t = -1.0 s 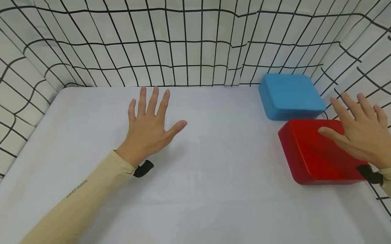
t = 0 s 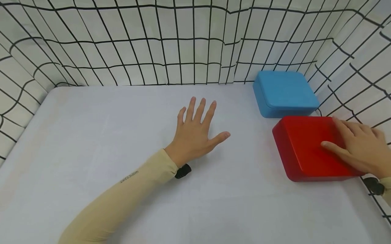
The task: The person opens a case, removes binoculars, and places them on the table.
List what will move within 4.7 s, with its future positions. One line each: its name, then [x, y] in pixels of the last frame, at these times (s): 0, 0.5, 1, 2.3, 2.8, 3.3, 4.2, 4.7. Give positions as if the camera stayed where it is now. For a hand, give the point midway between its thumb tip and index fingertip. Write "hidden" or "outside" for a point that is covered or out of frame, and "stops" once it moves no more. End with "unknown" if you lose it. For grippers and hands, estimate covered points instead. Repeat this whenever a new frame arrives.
red case lid: [320, 146] [320, 146] [318, 147] [306, 148] [306, 147] [298, 147] [259, 143] [237, 142]
red case base: [321, 179] [321, 179] [319, 179] [307, 181] [307, 182] [301, 182] [268, 176] [249, 174]
left hand: [214, 118] [228, 125] [240, 133] [267, 151] [270, 154] [263, 151] [229, 147] [211, 146]
right hand: [320, 129] [323, 134] [323, 138] [315, 141] [315, 143] [307, 145] [278, 143] [260, 140]

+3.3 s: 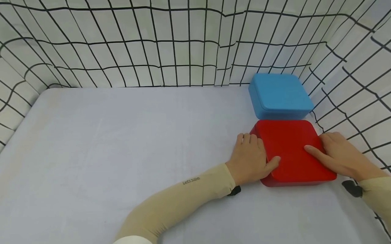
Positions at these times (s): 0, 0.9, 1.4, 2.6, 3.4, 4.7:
red case lid: [292, 150] [260, 145] [241, 143] [202, 141] [185, 141] [175, 141]
red case base: [296, 184] [262, 178] [243, 177] [205, 176] [188, 175] [177, 175]
left hand: [258, 154] [225, 150] [207, 149] [167, 150] [149, 150] [137, 150]
right hand: [302, 147] [273, 145] [255, 143] [219, 140] [202, 138] [192, 140]

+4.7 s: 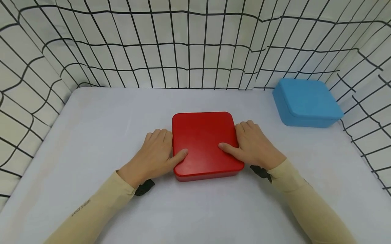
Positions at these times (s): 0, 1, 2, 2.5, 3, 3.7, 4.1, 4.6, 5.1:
red case lid: [206, 143] [205, 143] [185, 142] [173, 145] [164, 147] [153, 152] stops
red case base: [208, 177] [207, 176] [186, 176] [174, 179] [166, 182] [154, 188] stops
left hand: [170, 150] [169, 149] [149, 148] [136, 151] [128, 154] [116, 157] [115, 157] [112, 141] [113, 137]
right hand: [221, 143] [220, 141] [203, 141] [193, 144] [185, 146] [176, 150] [177, 149] [184, 143] [184, 137]

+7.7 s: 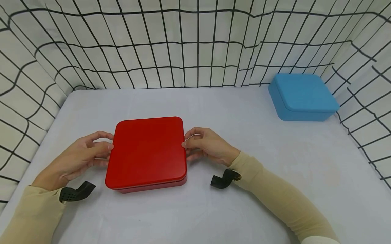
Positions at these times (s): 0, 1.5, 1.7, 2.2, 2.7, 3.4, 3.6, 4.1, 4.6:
red case lid: [147, 151] [148, 152] [149, 153] [148, 153] [147, 153] [147, 149] [147, 146] [145, 137] [147, 127]
left hand: [107, 143] [108, 144] [110, 144] [109, 145] [108, 144] [106, 141] [105, 138] [102, 128] [104, 118]
right hand: [176, 142] [176, 143] [178, 143] [177, 144] [176, 143] [177, 138] [176, 134] [175, 125] [177, 117]

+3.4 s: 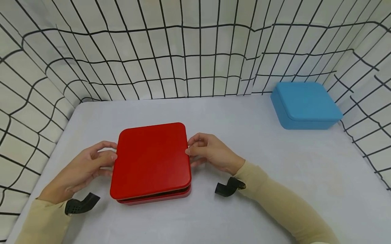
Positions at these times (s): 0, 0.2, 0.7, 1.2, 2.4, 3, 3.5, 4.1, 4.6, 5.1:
red case lid: [152, 159] [152, 157] [149, 148] [151, 138] [150, 118] [152, 113] [153, 109] [154, 109] [156, 110] [157, 113]
left hand: [112, 152] [112, 149] [109, 140] [110, 130] [112, 111] [115, 106] [118, 103] [120, 103] [124, 104] [127, 107]
right hand: [180, 148] [180, 145] [179, 136] [180, 128] [177, 111] [177, 107] [177, 104] [176, 103] [177, 105] [176, 106]

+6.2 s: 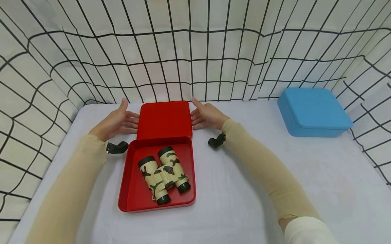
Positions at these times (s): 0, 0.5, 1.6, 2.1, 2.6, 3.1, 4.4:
left hand: [129, 108] [124, 110] [120, 136] [121, 146] [121, 156] [121, 161] [120, 165]
right hand: [184, 108] [185, 108] [181, 118] [175, 135] [166, 150] [155, 168] [157, 177]

